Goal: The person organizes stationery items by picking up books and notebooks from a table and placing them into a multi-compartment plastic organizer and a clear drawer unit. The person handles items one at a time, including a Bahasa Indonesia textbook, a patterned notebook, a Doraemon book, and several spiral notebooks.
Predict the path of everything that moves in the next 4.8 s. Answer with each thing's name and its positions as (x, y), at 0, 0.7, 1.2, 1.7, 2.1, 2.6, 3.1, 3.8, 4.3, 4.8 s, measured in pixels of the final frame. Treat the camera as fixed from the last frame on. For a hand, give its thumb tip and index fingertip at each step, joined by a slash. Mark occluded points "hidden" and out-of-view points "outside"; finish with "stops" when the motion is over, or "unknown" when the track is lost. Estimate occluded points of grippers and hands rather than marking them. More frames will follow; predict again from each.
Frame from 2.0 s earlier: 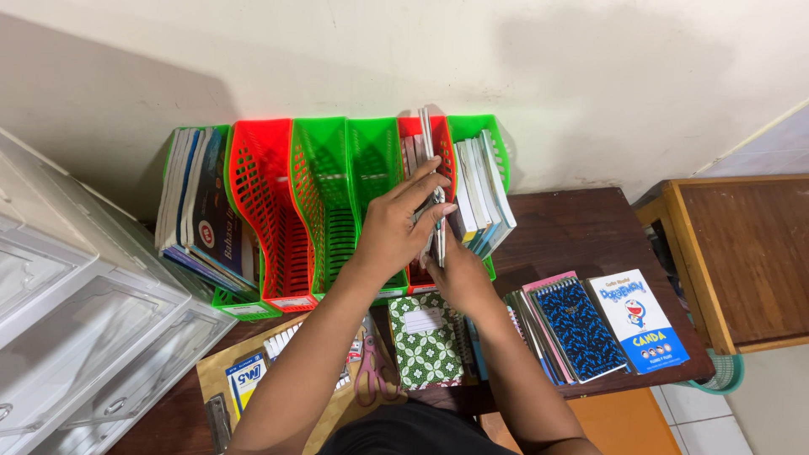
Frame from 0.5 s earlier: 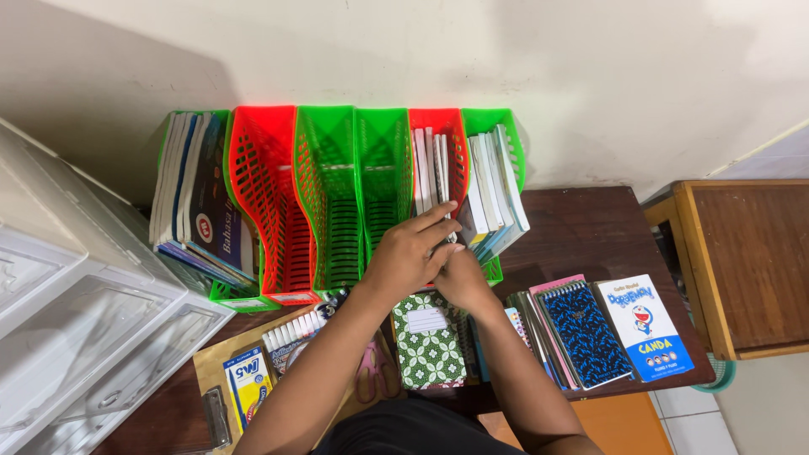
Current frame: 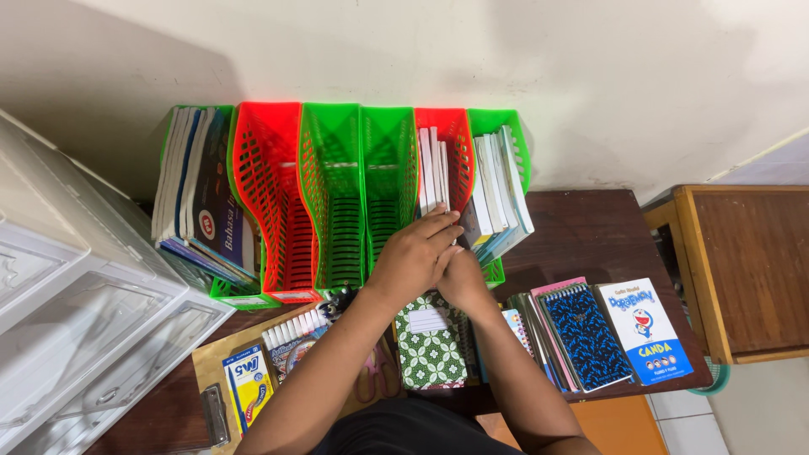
teal and pink patterned spiral notebook: (445, 183) (445, 185) (446, 184) (445, 185) (445, 184) (443, 184) (440, 183) (446, 209) (477, 208) (481, 224)
left hand: (455, 251)/(459, 229) (452, 251)/(458, 229) (454, 249)/(460, 231) (454, 247)/(459, 230) (453, 247)/(458, 230) (453, 246)/(456, 229) (450, 245)/(456, 229) (421, 253)/(420, 225) (429, 258)/(424, 218) (426, 277)/(412, 233)
right hand: (429, 261)/(431, 260) (431, 260)/(433, 261) (428, 262)/(429, 254) (428, 262)/(427, 257) (426, 262)/(429, 257) (425, 261)/(428, 256) (431, 257)/(433, 240) (443, 262)/(443, 239) (475, 260)/(473, 249) (483, 265)/(479, 257)

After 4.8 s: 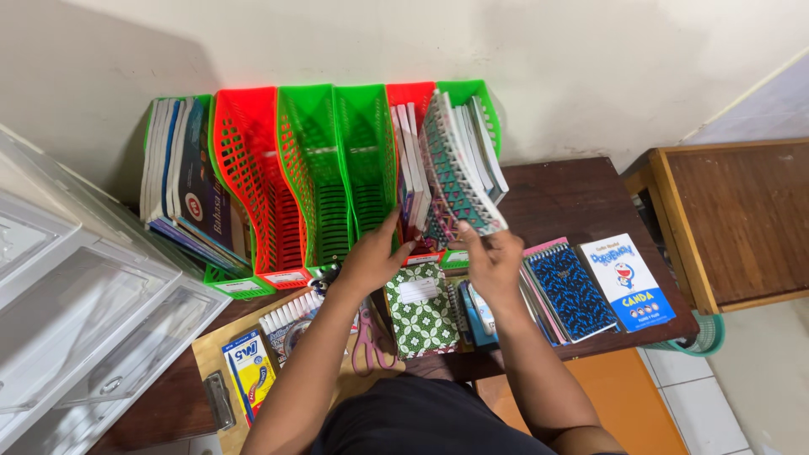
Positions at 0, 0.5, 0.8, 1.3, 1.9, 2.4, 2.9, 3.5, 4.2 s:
teal and pink patterned spiral notebook: (453, 177) (426, 182) (421, 182) (414, 175) (412, 174) (425, 180) stops
left hand: (412, 246)/(394, 205) (421, 233)/(400, 183) (428, 229)/(427, 191) (424, 218)/(421, 196) (420, 217)/(419, 198) (421, 220)/(420, 199) (430, 225)/(433, 196) (433, 224)/(427, 197) (487, 328)/(495, 312)
right hand: (463, 224)/(459, 218) (424, 221)/(419, 218) (423, 222)/(417, 206) (418, 238)/(418, 228) (417, 237)/(415, 219) (430, 247)/(432, 228) (460, 276)/(460, 263) (491, 307)/(494, 293) (553, 373)/(552, 359)

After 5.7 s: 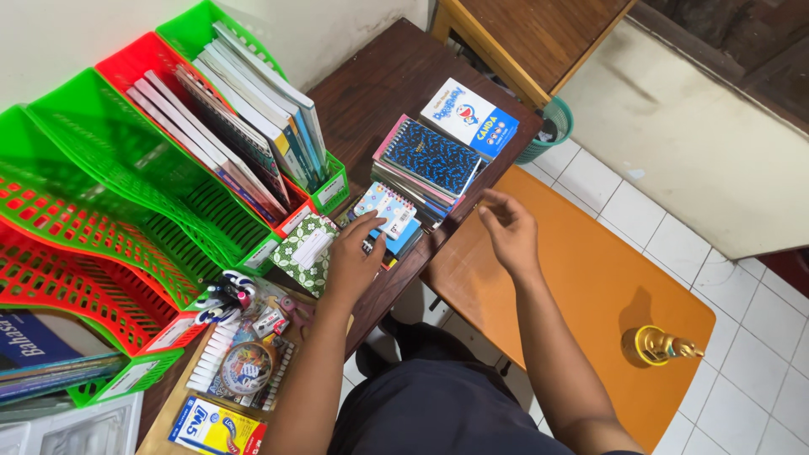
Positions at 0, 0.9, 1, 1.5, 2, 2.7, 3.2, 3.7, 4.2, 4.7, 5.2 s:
white and blue Doraemon Canda book: (469, 119) (469, 119) (469, 119) (487, 121) (484, 130) (520, 127) (437, 176) (338, 238) (270, 293) (254, 332) (259, 300)
left hand: (383, 236)/(383, 219) (389, 218)/(385, 199) (396, 215)/(393, 195) (412, 204)/(405, 184) (440, 186)/(434, 164) (457, 178)/(438, 156) (413, 180)/(408, 172) (292, 248)/(303, 248) (205, 321)/(225, 305) (179, 344)/(204, 335) (214, 344)/(211, 331)
right hand: (483, 209)/(486, 193) (491, 153)/(501, 129) (488, 150)/(496, 126) (497, 147)/(510, 113) (490, 152)/(520, 106) (539, 129)/(546, 122) (472, 171)/(465, 160) (371, 244)/(353, 229) (296, 309)/(282, 299) (255, 308)/(247, 302) (283, 271)/(278, 274)

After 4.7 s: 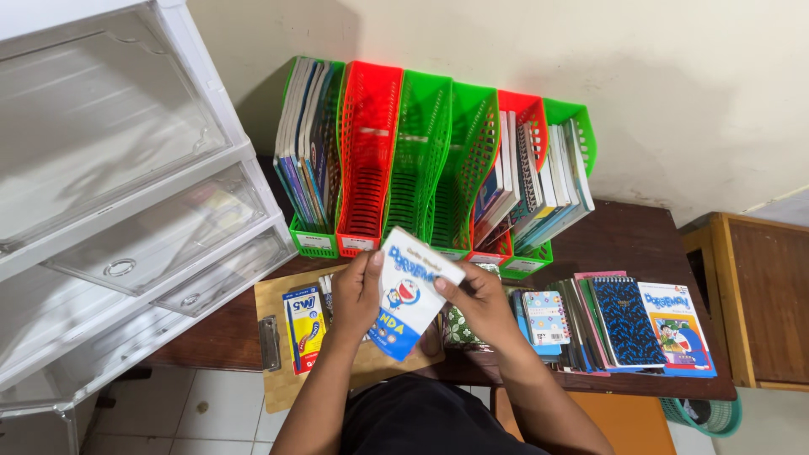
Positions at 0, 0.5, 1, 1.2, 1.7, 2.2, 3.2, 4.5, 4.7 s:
white and blue Doraemon Canda book: (407, 293) (431, 278) (442, 279) (462, 254) (461, 171) (412, 149) (414, 152) hidden hidden
left hand: (379, 256)/(386, 265) (385, 276)/(387, 266) (391, 255)/(398, 245) (371, 240)/(371, 227) (363, 219)/(359, 201) (364, 227)/(362, 215) (361, 217)/(361, 205) (481, 234)/(484, 209) (536, 276)/(545, 257)
right hand: (438, 283)/(431, 274) (480, 281)/(467, 278) (483, 290)/(473, 277) (504, 271)/(495, 254) (486, 190)/(489, 165) (423, 158)/(431, 138) (409, 170)/(411, 152) (569, 322)/(574, 309) (605, 347)/(612, 335)

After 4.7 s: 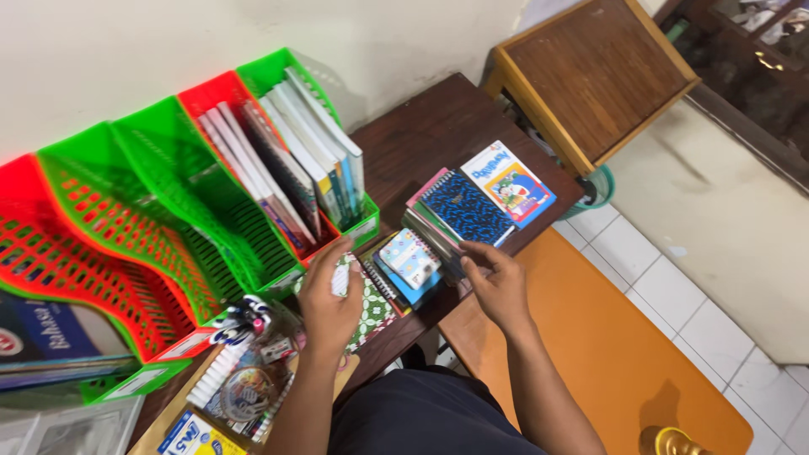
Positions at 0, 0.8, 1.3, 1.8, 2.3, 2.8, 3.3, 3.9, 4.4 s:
blue and black patterned spiral notepad: (466, 212) (466, 212) (466, 212) (466, 212) (466, 212) (466, 212) (464, 205) (470, 209) (497, 211)
left hand: (356, 263)/(348, 242) (455, 262)/(450, 230) (448, 265)/(450, 231) (447, 267)/(449, 231) (446, 265)/(449, 231) (446, 265)/(449, 232) (446, 264)/(450, 231) (444, 266)/(445, 226) (443, 266)/(438, 225)
right hand: (463, 258)/(463, 243) (477, 250)/(501, 219) (476, 248)/(505, 210) (468, 234)/(504, 202) (469, 235)/(504, 199) (471, 234)/(504, 197) (471, 233)/(504, 197) (486, 226)/(500, 207) (519, 217)/(525, 203)

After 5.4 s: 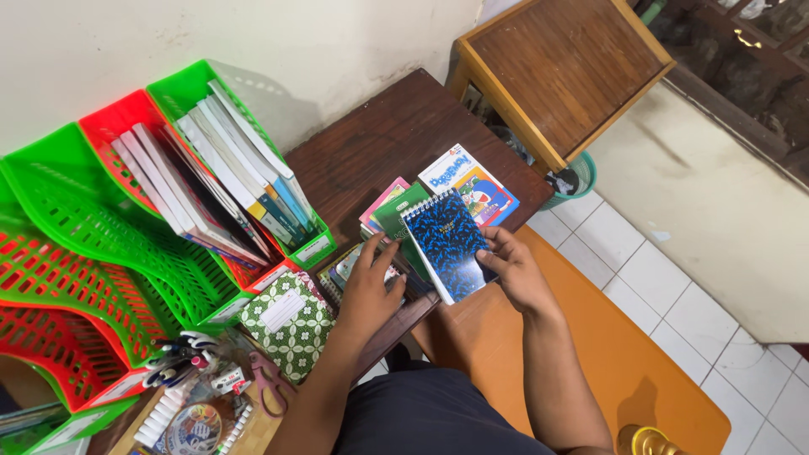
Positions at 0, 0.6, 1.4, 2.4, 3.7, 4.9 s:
blue and black patterned spiral notepad: (447, 245) (431, 249) (331, 284) (236, 345) (242, 327) (241, 308)
left hand: (403, 279)/(396, 242) (400, 282)/(389, 255) (322, 309)/(311, 290) (222, 374)/(211, 350) (221, 355)/(222, 331) (224, 328)/(225, 311)
right hand: (478, 253)/(471, 236) (460, 254)/(454, 226) (347, 304)/(343, 246) (254, 366)/(239, 307) (263, 348)/(246, 302) (259, 327)/(245, 286)

